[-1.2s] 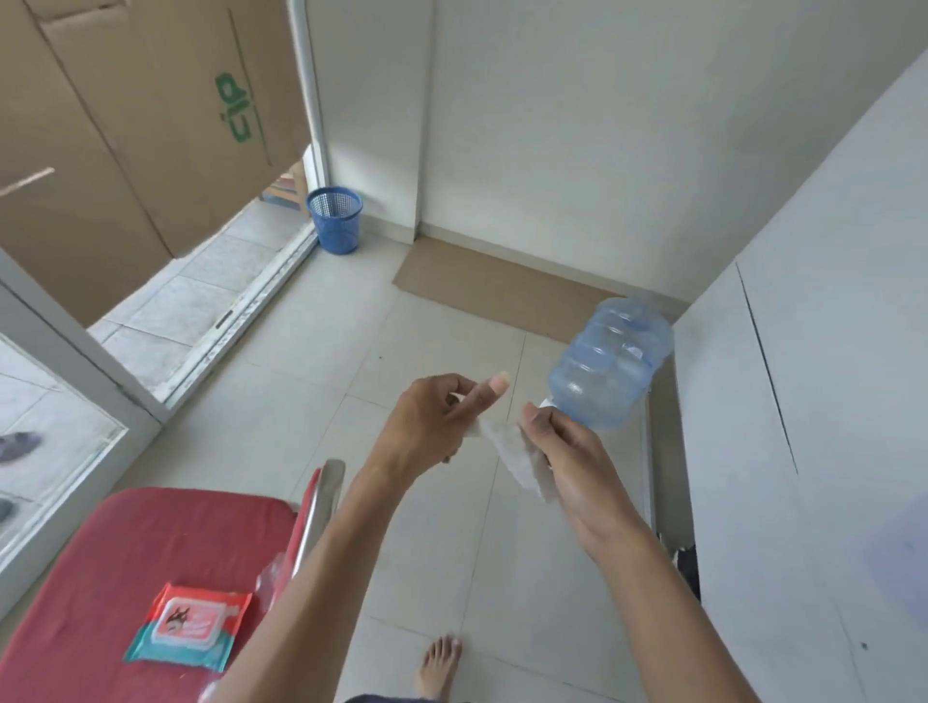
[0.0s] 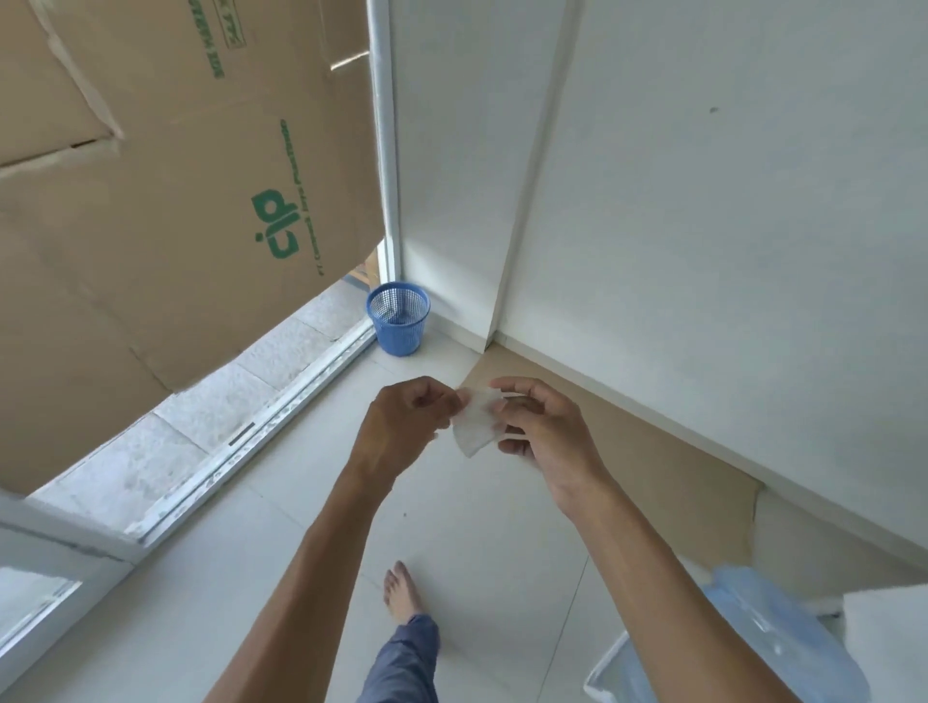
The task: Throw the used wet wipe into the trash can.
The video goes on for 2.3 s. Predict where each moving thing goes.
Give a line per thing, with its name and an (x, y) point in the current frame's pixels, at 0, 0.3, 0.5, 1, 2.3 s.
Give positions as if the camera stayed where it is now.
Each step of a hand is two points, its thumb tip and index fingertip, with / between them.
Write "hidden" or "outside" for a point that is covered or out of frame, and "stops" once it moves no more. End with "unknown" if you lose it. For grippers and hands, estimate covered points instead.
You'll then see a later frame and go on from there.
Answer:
white wet wipe: (476, 420) (419, 294) (398, 253) (398, 198) (400, 244)
left hand: (465, 392)/(458, 410) (393, 277)/(396, 275) (391, 220)/(396, 227) (385, 180)/(389, 178) (379, 216)/(378, 222)
right hand: (496, 410)/(489, 389) (442, 296)/(431, 272) (404, 239)/(400, 233) (412, 198)/(409, 193) (406, 243)/(404, 240)

